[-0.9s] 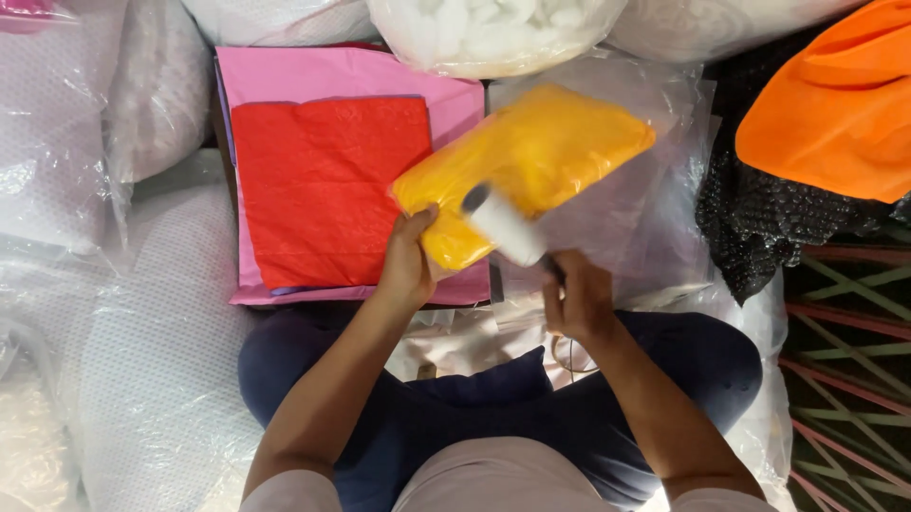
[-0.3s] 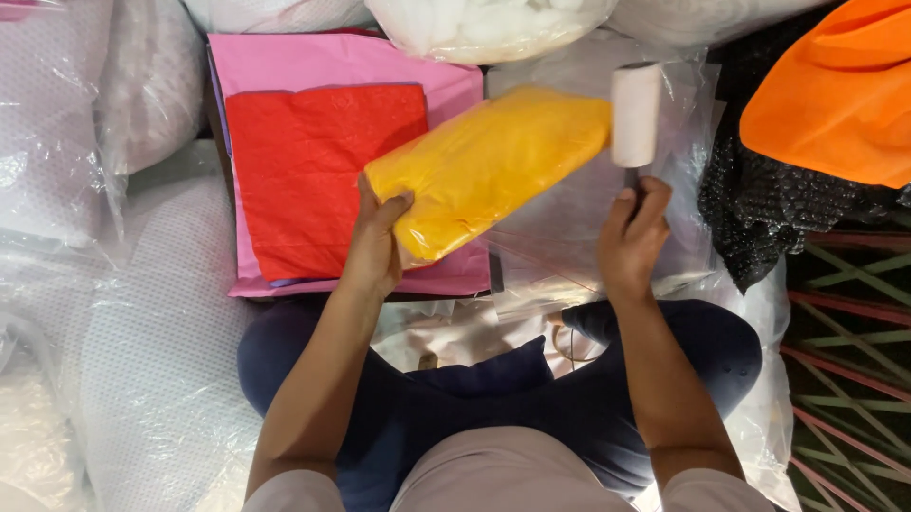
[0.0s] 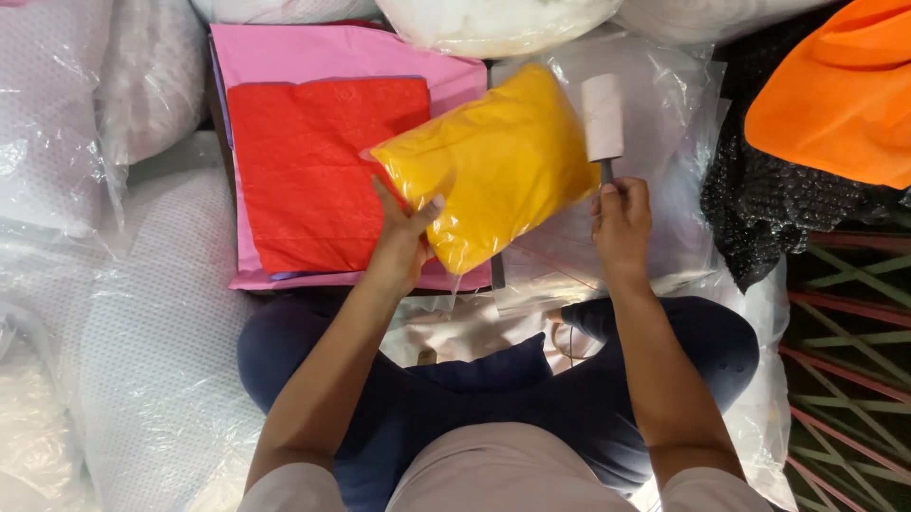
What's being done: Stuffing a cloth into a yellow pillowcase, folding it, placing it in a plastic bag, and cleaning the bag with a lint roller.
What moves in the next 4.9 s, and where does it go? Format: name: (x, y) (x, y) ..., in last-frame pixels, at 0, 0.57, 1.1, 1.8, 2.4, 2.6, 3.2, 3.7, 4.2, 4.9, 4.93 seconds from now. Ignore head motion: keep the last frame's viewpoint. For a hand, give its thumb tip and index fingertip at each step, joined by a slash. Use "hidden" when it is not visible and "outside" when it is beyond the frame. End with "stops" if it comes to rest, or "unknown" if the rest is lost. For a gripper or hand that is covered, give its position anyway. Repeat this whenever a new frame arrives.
yellow pillowcase in clear plastic bag: (487, 166) (542, 145) (520, 160) (464, 165) (492, 168) (481, 180) (462, 170) (367, 170) (339, 160) (325, 155) (325, 155)
white lint roller with gray handle: (604, 132) (494, 233) (641, 134) (546, 156) (482, 188) (573, 118) (633, 139) (532, 167) (294, 45) outside outside
left hand: (452, 199)/(381, 169) (461, 222)/(446, 168) (457, 210)/(447, 173) (400, 178)/(346, 157) (451, 209)/(406, 166) (444, 213)/(403, 171) (401, 200)/(361, 156) (329, 177)/(282, 119) (300, 150)/(243, 112) (279, 142)/(227, 101) (280, 142)/(228, 100)
right hand: (612, 187)/(610, 185) (534, 269)/(546, 251) (649, 196)/(660, 185) (574, 206)/(580, 199) (533, 222)/(536, 206) (586, 179)/(591, 171) (618, 201)/(610, 201) (555, 224)/(559, 209) (388, 123)/(391, 94) outside outside

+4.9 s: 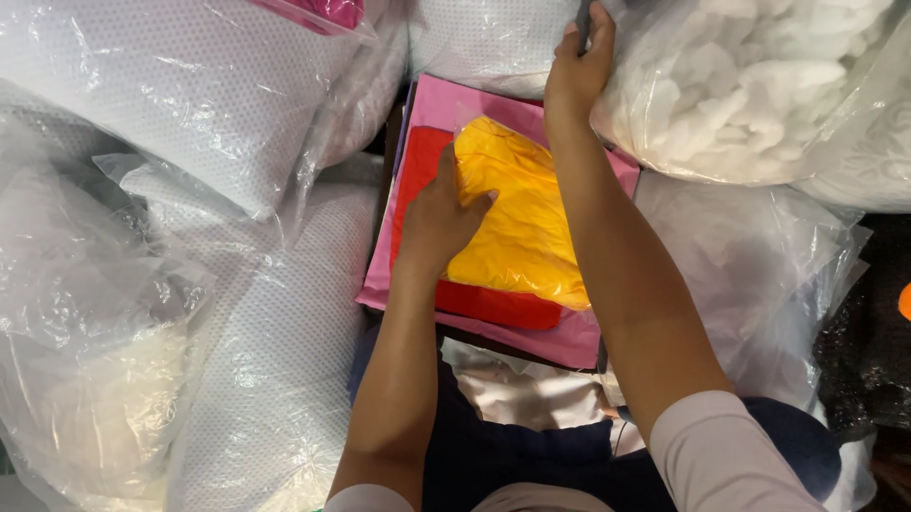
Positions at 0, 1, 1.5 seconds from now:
yellow pillowcase in clear plastic bag: (518, 213) (515, 225) (528, 145)
white lint roller with gray handle: (585, 14) outside outside
left hand: (491, 193)/(446, 144) (483, 222)/(462, 136) (373, 161)/(307, 133)
right hand: (577, 28)/(594, 6) (534, 167)/(530, 136) (575, 190)/(595, 167)

